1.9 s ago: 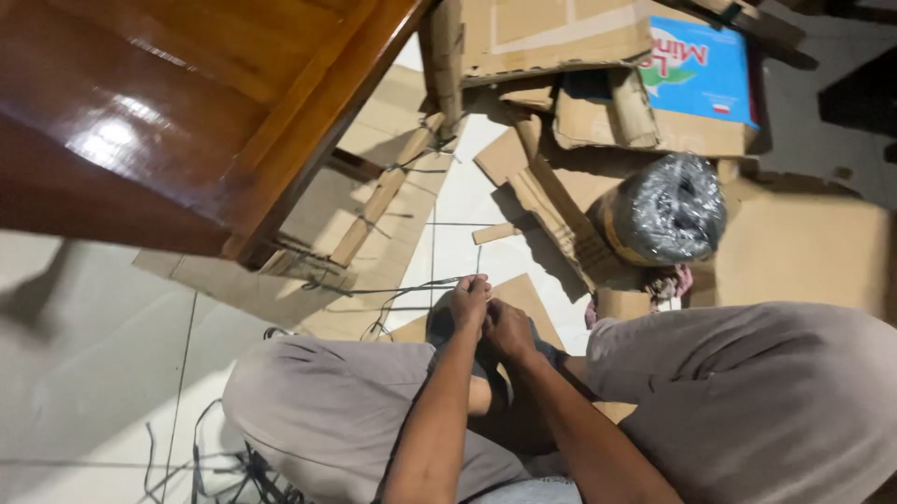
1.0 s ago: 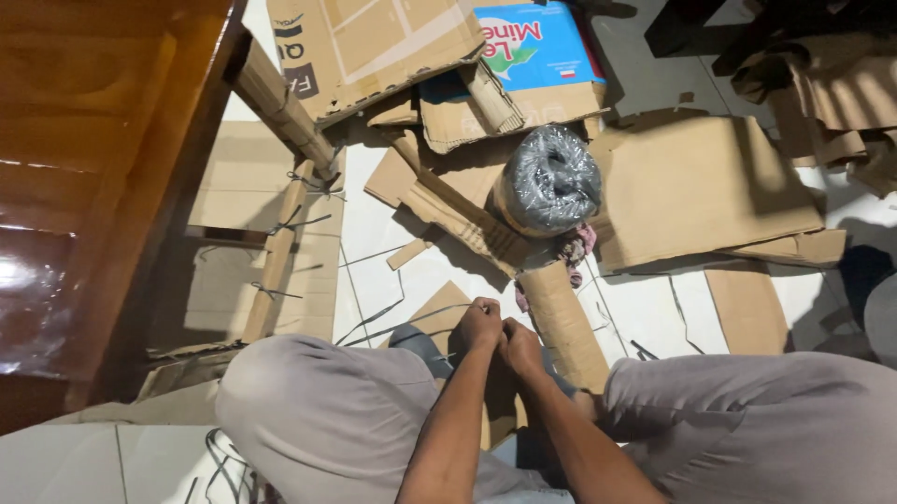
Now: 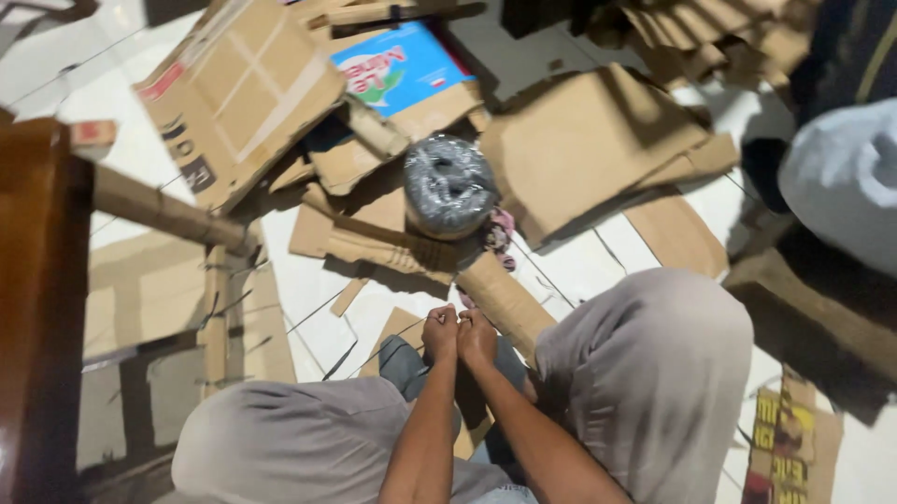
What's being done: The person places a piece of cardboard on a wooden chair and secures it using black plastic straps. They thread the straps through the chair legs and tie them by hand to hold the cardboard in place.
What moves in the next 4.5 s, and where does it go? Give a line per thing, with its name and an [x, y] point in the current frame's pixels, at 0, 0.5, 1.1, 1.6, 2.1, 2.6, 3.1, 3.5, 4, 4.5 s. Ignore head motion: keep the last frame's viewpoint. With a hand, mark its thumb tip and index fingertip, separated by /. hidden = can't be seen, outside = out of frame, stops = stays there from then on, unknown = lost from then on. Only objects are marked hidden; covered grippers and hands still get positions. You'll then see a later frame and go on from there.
black plastic strap: [437, 319] [441, 321] [395, 316] [360, 328] [326, 365] [294, 447] [307, 471] [323, 456] [332, 489] [332, 490]
left hand: [449, 308]/[450, 312] [477, 316]/[476, 315] [437, 318]/[440, 319] [409, 327]/[411, 332] [366, 364]/[363, 364] [357, 477]/[356, 469] outside outside/[299, 493] outside outside
right hand: [468, 322]/[461, 318] [491, 332]/[489, 324] [454, 329]/[453, 320] [426, 303]/[423, 281] [359, 327]/[352, 317] [320, 450]/[319, 442] [334, 480]/[331, 475] [347, 494]/[340, 490] [349, 494]/[347, 492] [349, 493]/[350, 487]

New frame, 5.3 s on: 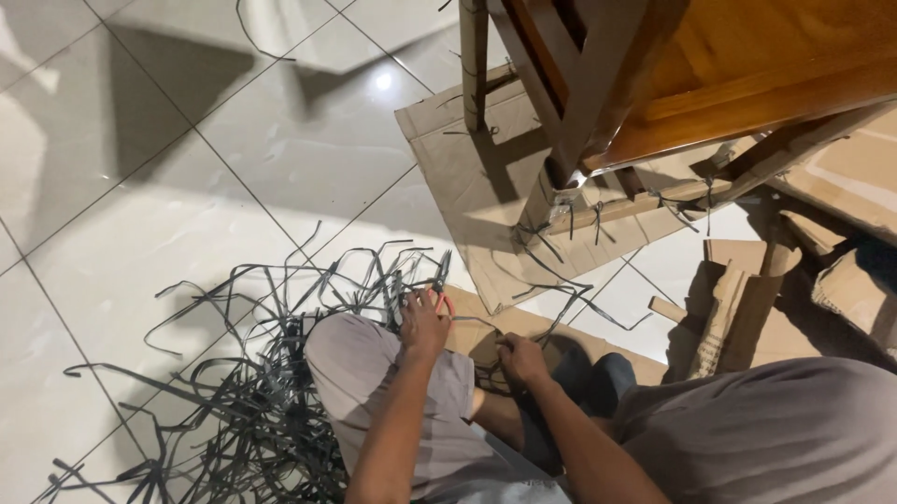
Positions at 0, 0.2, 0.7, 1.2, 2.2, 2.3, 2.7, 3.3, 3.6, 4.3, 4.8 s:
red-handled scissors: [439, 288] [439, 288] [448, 310] [431, 306] [438, 306] [451, 310] [466, 336] [522, 310] [552, 307] [531, 308] [521, 304]
black plastic strap: [493, 329] [495, 327] [494, 321] [486, 321] [490, 316] [490, 315] [485, 306] [497, 293] [536, 273] [503, 263] [492, 267]
left hand: [445, 317]/[422, 294] [454, 322]/[420, 292] [453, 304]/[432, 310] [424, 295]/[421, 304] [412, 280]/[423, 283] [427, 280]/[434, 282] [427, 279]/[439, 285] [482, 269]/[486, 269] [521, 252]/[523, 258] [499, 257]/[498, 257] [492, 262]/[490, 262]
right hand: [502, 348]/[498, 344] [500, 348]/[497, 342] [503, 345]/[501, 336] [495, 341]/[492, 328] [502, 324]/[502, 317] [495, 314]/[497, 311] [478, 359]/[476, 353] [507, 319]/[515, 326] [537, 315]/[546, 320] [523, 323]/[524, 329] [522, 311]/[518, 320]

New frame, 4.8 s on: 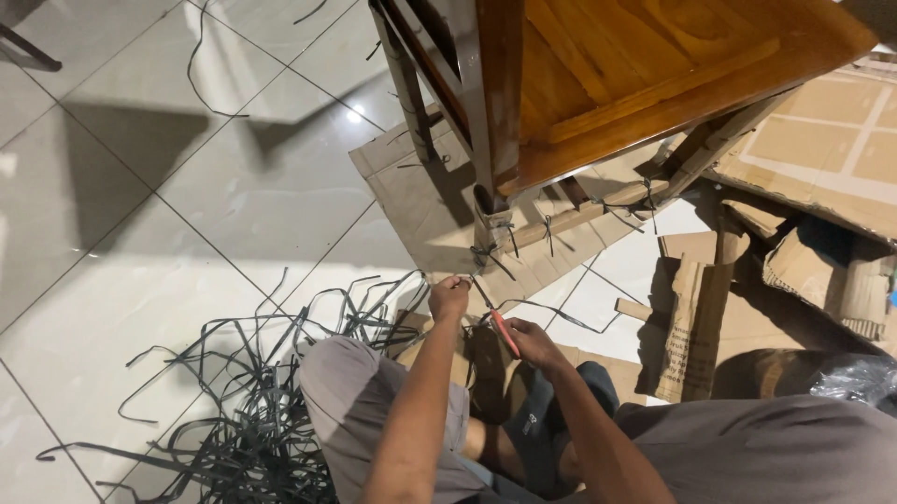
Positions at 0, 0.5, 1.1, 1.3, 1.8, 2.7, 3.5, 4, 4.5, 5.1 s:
glossy wooden chair: [603, 81] [603, 81] [603, 81] [603, 81] [603, 81] [623, 22] [568, 17] [530, 33] [542, 32] [513, 16]
red-handled scissors: [498, 319] [499, 318] [537, 316] [575, 316] [590, 320] [602, 323] stops
black plastic strap: [465, 286] [464, 285] [471, 325] [495, 316] [499, 317] [563, 302] stops
flat plain cardboard mat: [476, 210] [476, 210] [476, 210] [476, 210] [476, 210] [476, 210] [536, 200] [515, 209] [503, 196] [515, 181]
left hand: [466, 280]/[465, 280] [466, 283]/[465, 283] [466, 310]/[467, 302] [501, 326]/[501, 317] [499, 338]/[501, 315] [523, 150]/[471, 121] [416, 115]/[413, 113] [356, 97]/[326, 110] [566, 125]/[456, 140] [492, 101]/[415, 97]
right hand: [500, 325]/[498, 334] [503, 323]/[500, 332] [531, 331]/[541, 337] [570, 336]/[580, 336] [575, 325]/[601, 312] [836, 64]/[807, 62] [757, 114]/[722, 121] [681, 176]/[657, 170] [673, 178]/[647, 173] [614, 156]/[592, 156]

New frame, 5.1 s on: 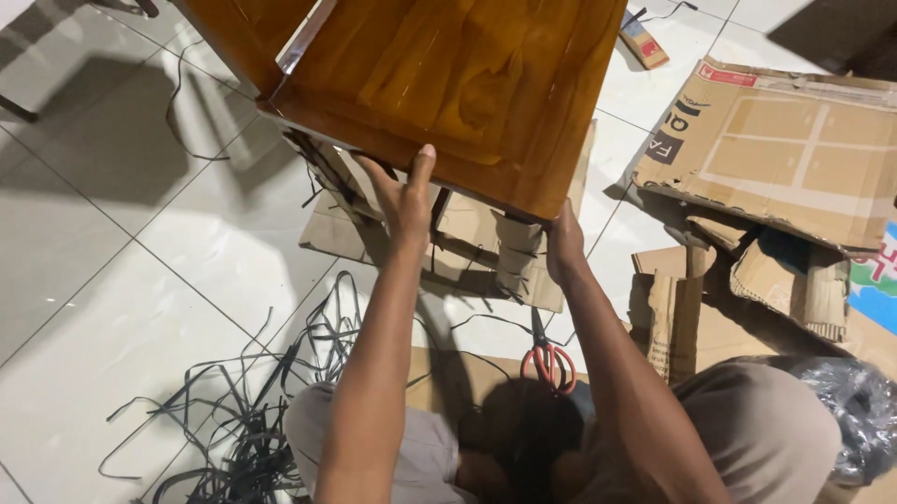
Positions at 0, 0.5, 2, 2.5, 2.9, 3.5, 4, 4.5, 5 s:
glossy wooden chair: [442, 84] [427, 85] [439, 72] [432, 72] [426, 60] [421, 100] [424, 100] [425, 99] [427, 110]
flat plain cardboard mat: [455, 238] [409, 233] [409, 233] [409, 233] [438, 238] [448, 302] [448, 301] [451, 285] [460, 287]
left hand: [433, 157]/[360, 154] [467, 196]/[431, 195] [483, 167]/[431, 154] [466, 166]/[428, 158] [428, 157]/[404, 150] [316, 210]/[331, 187] [293, 215]/[318, 192] [345, 267]/[297, 247] [302, 269]/[278, 244]
right hand: [556, 201]/[537, 199] [542, 236]/[537, 225] [583, 207]/[566, 207] [555, 98]/[557, 128] [527, 104]/[530, 133] [431, 208]/[446, 227] [426, 217]/[447, 232] [528, 148]/[540, 169] [509, 171]/[523, 191]

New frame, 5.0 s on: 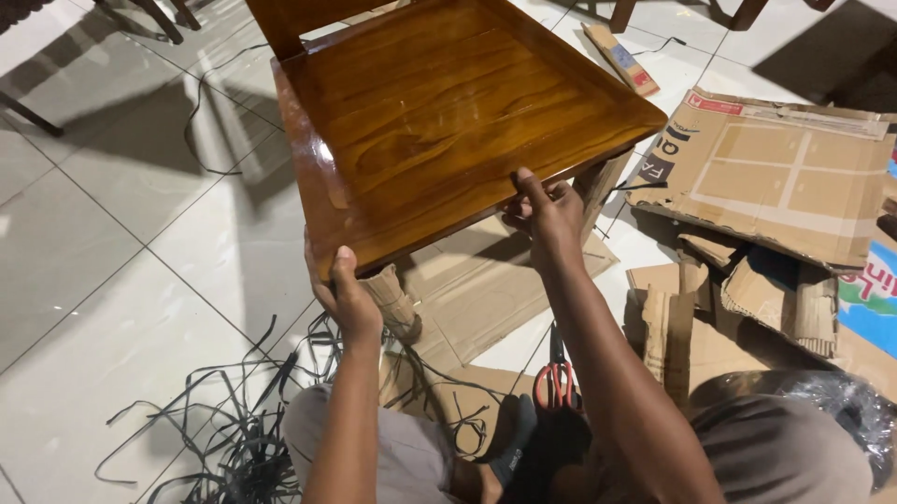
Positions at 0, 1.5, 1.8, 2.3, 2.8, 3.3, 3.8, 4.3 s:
glossy wooden chair: [446, 123] [433, 147] stops
Quatro printed cardboard sheet: [768, 175] [768, 175] [768, 175] [768, 175] [775, 171] [760, 182] [748, 186] [727, 177]
flat plain cardboard mat: [474, 280] [549, 250] stops
left hand: [343, 244]/[321, 223] [556, 337]/[558, 334] [634, 303]/[634, 299] [697, 284]/[698, 282] [677, 262]/[679, 259] [675, 246]/[677, 242] [684, 254]/[680, 249] [698, 240]/[689, 210]
right hand: [523, 169]/[534, 189] [604, 280]/[601, 279] [707, 257]/[702, 258] [744, 249]/[741, 248] [741, 242]/[740, 241] [746, 265]/[754, 261] [719, 242]/[709, 242] [727, 220]/[722, 217]

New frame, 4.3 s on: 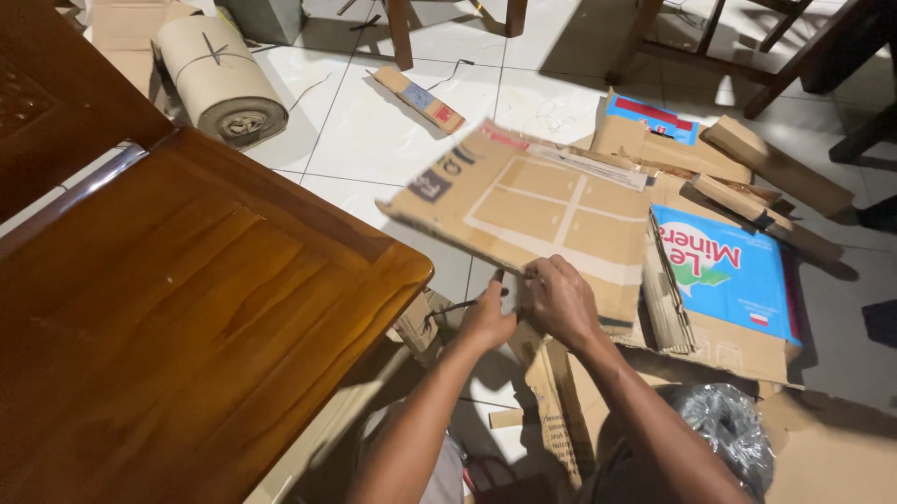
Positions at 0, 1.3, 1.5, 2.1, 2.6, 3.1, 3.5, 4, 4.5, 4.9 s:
Quatro printed cardboard sheet: [533, 217] [480, 201] [484, 205] [495, 222] [553, 175] [654, 250] [624, 289] [571, 294] [562, 245] [472, 246]
left hand: [514, 315]/[501, 276] [509, 330]/[496, 317] [516, 341]/[508, 317] [529, 345]/[515, 301] [517, 342]/[498, 312] [500, 339]/[472, 311] [487, 317]/[492, 308] [506, 323]/[493, 326] [541, 344]/[549, 337] [473, 381]/[482, 376]
right hand: [534, 283]/[531, 279] [529, 323]/[518, 322] [561, 339]/[550, 308] [564, 379]/[533, 311] [572, 340]/[570, 355] [719, 310]/[675, 326] [730, 355]/[696, 367] [646, 415]/[625, 418] [627, 408]/[607, 402] [617, 375]/[600, 372]

